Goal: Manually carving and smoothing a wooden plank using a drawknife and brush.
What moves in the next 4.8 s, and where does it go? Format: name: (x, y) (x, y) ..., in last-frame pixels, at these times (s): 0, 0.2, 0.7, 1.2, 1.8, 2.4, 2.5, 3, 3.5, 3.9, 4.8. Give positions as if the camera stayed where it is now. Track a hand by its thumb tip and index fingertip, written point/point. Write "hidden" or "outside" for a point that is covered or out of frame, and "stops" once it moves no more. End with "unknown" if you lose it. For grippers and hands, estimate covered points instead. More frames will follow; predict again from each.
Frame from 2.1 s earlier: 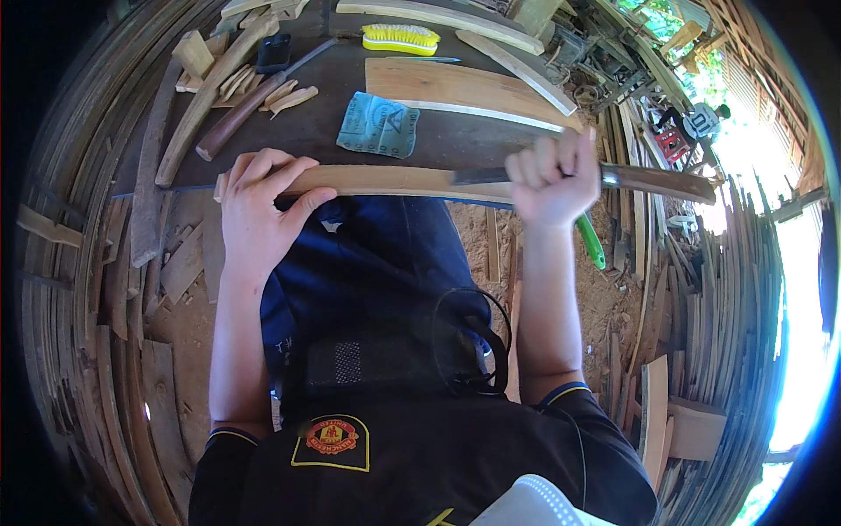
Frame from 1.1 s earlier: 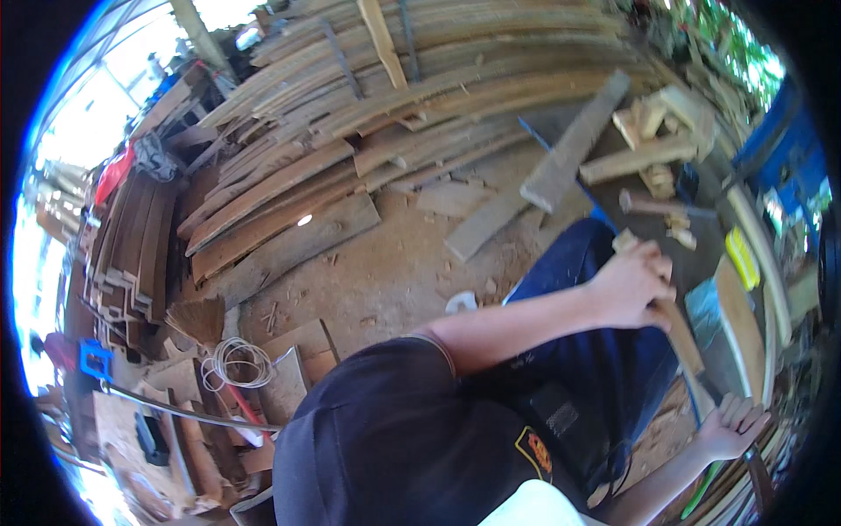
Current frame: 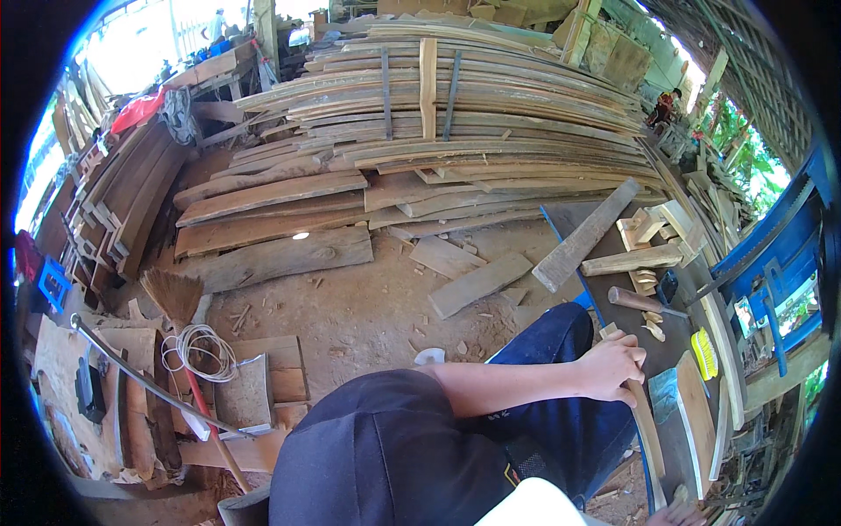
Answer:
long curved wooden slat: (644, 418) (643, 419) (648, 436) (648, 435) (649, 438) (646, 434) (645, 434) (644, 433) (645, 445) stops
long knife with wooden handle: (683, 503) (683, 502) (683, 521) (684, 519) (687, 513) (688, 513) (689, 509) (684, 519) outside outside (696, 494)
left hand: (628, 409)/(637, 384) (626, 411)/(637, 386) (634, 433)/(643, 409) (632, 430)/(641, 406) (632, 433)/(644, 408) (630, 433)/(642, 407) stops
right hand: (711, 518)/(685, 525) (718, 490)/(688, 507) (714, 509)/(686, 525) (716, 508)/(688, 522) (710, 493)/(690, 506) (709, 496)/(687, 509) (711, 491)/(689, 505) (706, 500)/(685, 508) outside (710, 521)/outside (720, 479)/(693, 491)

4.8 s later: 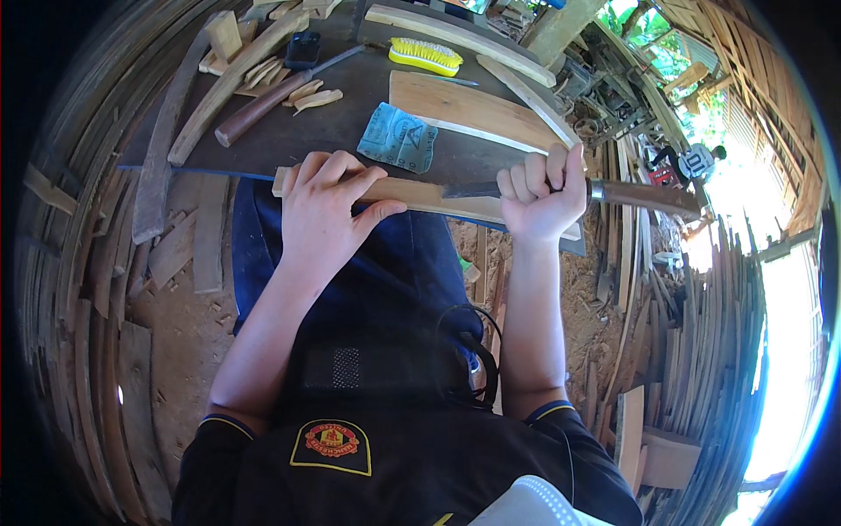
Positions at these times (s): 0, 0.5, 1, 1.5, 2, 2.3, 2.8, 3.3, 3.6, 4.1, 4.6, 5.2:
long curved wooden slat: (436, 199) (434, 197) (436, 198) (415, 194) (427, 196) (436, 198) (434, 196) (434, 196) (434, 199) (415, 192) stops
long knife with wooden handle: (576, 189) (572, 196) (609, 237) (606, 233) (575, 199) (576, 201) (607, 235) (602, 225) (554, 203) (582, 216) (583, 204) (564, 202)
left hand: (400, 210)/(379, 179) (402, 210)/(381, 177) (383, 204)/(383, 173) (340, 200)/(353, 163) (329, 205)/(341, 170) (343, 200)/(359, 167) (345, 200)/(359, 165) (338, 199)/(354, 165) (341, 202)/(357, 169) (339, 200)/(361, 168) stops
right hand: (591, 154)/(568, 190) (587, 158)/(562, 194) (628, 200)/(604, 229) (626, 195)/(601, 225) (573, 159)/(550, 198) (573, 159)/(548, 195) (616, 194)/(593, 225) (610, 183)/(587, 219) (562, 158)/(538, 197) (598, 172)/(571, 209) (596, 160)/(573, 195) (580, 157)/(557, 197)

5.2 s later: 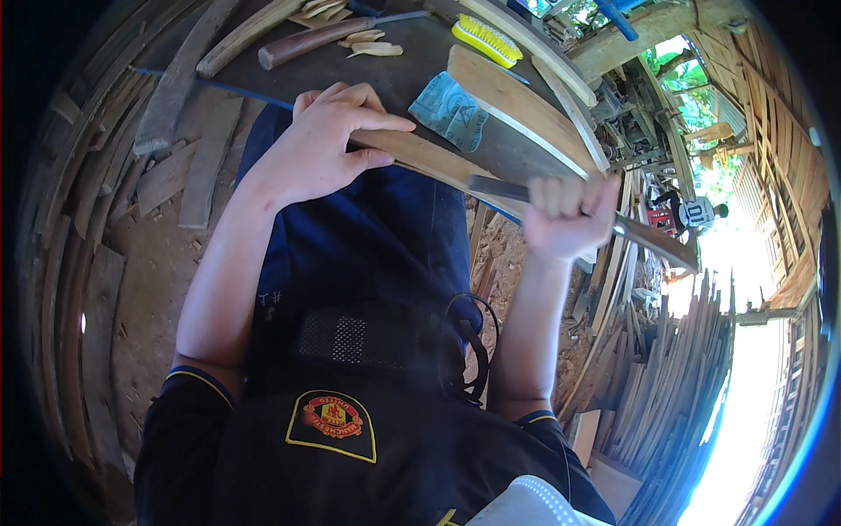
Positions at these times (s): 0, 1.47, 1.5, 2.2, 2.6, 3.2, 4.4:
long curved wooden slat: (453, 170) (471, 183) stops
long knife with wooden handle: (594, 216) (581, 189) (585, 198) (574, 189) (555, 173) (559, 175) (568, 178)
left hand: (378, 158)/(411, 131) (353, 143)/(364, 92) (355, 143)/(366, 91) (367, 140)/(360, 81) (362, 142)/(356, 83) (366, 141)/(360, 81) (362, 140)/(362, 89)
right hand: (617, 179)/(589, 210) (590, 137)/(557, 173) (604, 151)/(572, 185) (599, 144)/(564, 176) (575, 121)/(536, 159) (588, 129)/(549, 166) (593, 134)/(559, 167)

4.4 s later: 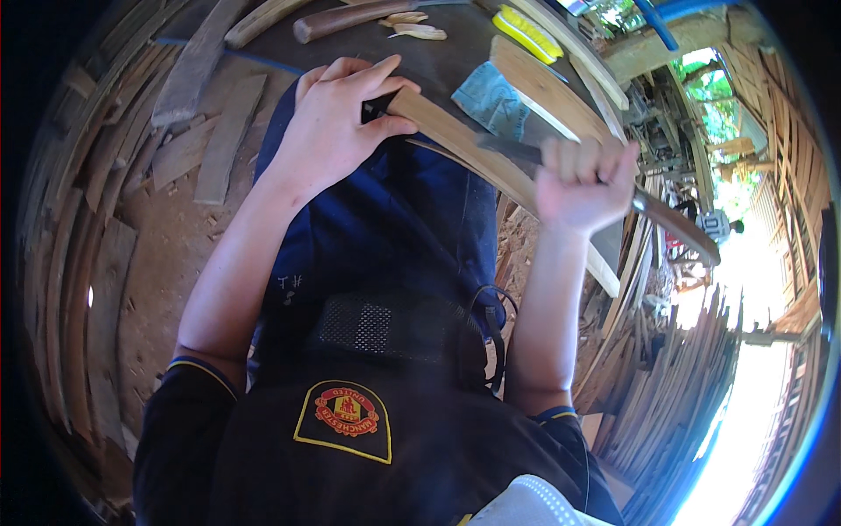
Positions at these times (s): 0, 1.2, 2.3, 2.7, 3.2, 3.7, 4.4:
long curved wooden slat: (513, 180) (513, 178) (472, 160) (456, 241) (481, 247) (507, 180) (508, 185)
long knife with wooden handle: (610, 184) (591, 165) (656, 343) (660, 338) (646, 291) (641, 280) (670, 303)
left hand: (403, 122)/(406, 70) (403, 121)/(399, 62) (385, 133)/(436, 87) (145, 289)/(192, 251) (155, 189)/(98, 179) (354, 140)/(358, 126) (367, 124)/(367, 90)
right hand: (637, 143)/(601, 172) (620, 122)/(581, 153) (687, 328)/(661, 343) (673, 305)/(646, 320) (645, 265)/(620, 256) (643, 254)/(624, 243) (693, 298)/(675, 305)

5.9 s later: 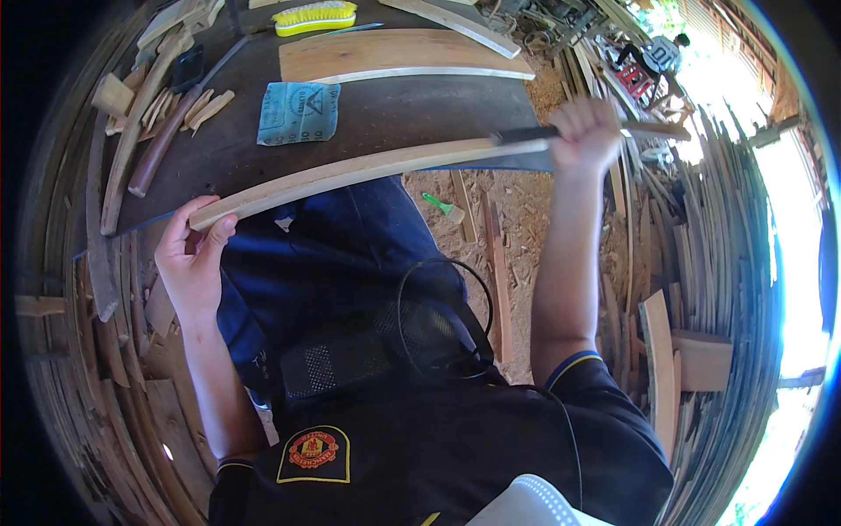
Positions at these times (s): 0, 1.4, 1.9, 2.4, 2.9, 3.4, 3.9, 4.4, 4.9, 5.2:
long curved wooden slat: (374, 166) (374, 172) (380, 162) (374, 164) (374, 170) (370, 169) (366, 170) (366, 161) (360, 148) (356, 156)
long knife with wooden handle: (598, 129) (633, 130) (622, 126) (630, 138) (627, 131) (625, 127) (619, 133) (622, 125) (598, 114) (631, 129)
left hand: (230, 220)/(215, 201) (249, 233)/(243, 212) (241, 229)/(235, 209) (234, 237)/(228, 216) (227, 238)/(221, 217) (232, 232)/(228, 213) (234, 231)/(230, 211) (224, 230)/(219, 210) (218, 224)/(214, 205) (208, 228)/(205, 208)
right hand: (606, 94)/(599, 122) (649, 99)/(633, 132) (635, 98)/(624, 128) (645, 108)/(631, 136) (637, 100)/(626, 128) (632, 93)/(622, 122) (627, 97)/(617, 128) (629, 93)/(618, 120) (604, 85)/(591, 112) (638, 95)/(625, 126)

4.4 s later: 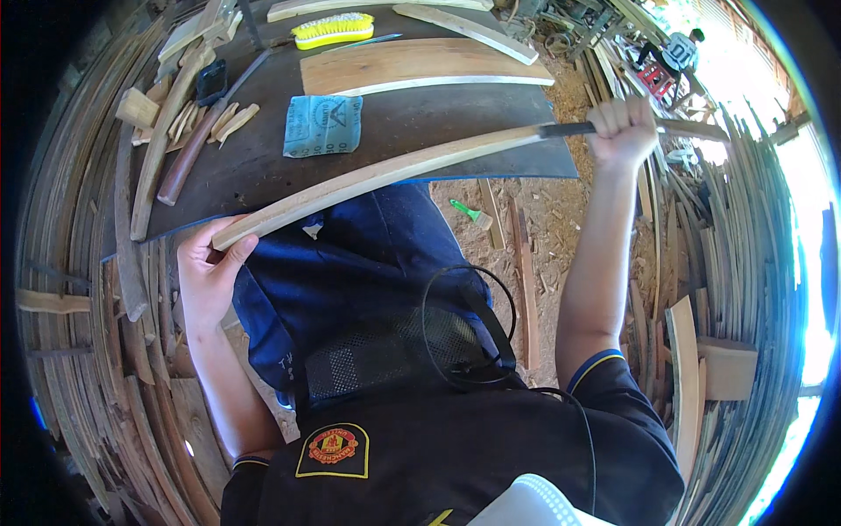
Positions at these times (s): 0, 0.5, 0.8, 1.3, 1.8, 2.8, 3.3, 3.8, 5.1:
long curved wooden slat: (388, 171) (382, 159) (378, 166) (378, 170) (380, 170) (372, 173) (377, 171) (384, 171) (449, 161)
long knife with wooden handle: (637, 126) (613, 116) (646, 129) (638, 131) (618, 127) (580, 118) (570, 106) (570, 115) (583, 129)
left hand: (253, 238)/(247, 219) (247, 232)/(242, 215) (237, 236)/(233, 218) (235, 232)/(232, 214) (241, 230)/(238, 212) (248, 229)/(243, 210) (265, 229)/(259, 211) (283, 223)/(277, 203) (360, 210)/(354, 192)
right hand: (642, 92)/(633, 121) (618, 86)/(606, 114) (651, 94)/(640, 127) (644, 100)/(635, 129) (629, 94)/(620, 125) (598, 82)/(586, 118) (585, 66)/(569, 104) (583, 73)/(569, 111) (595, 85)/(581, 126)

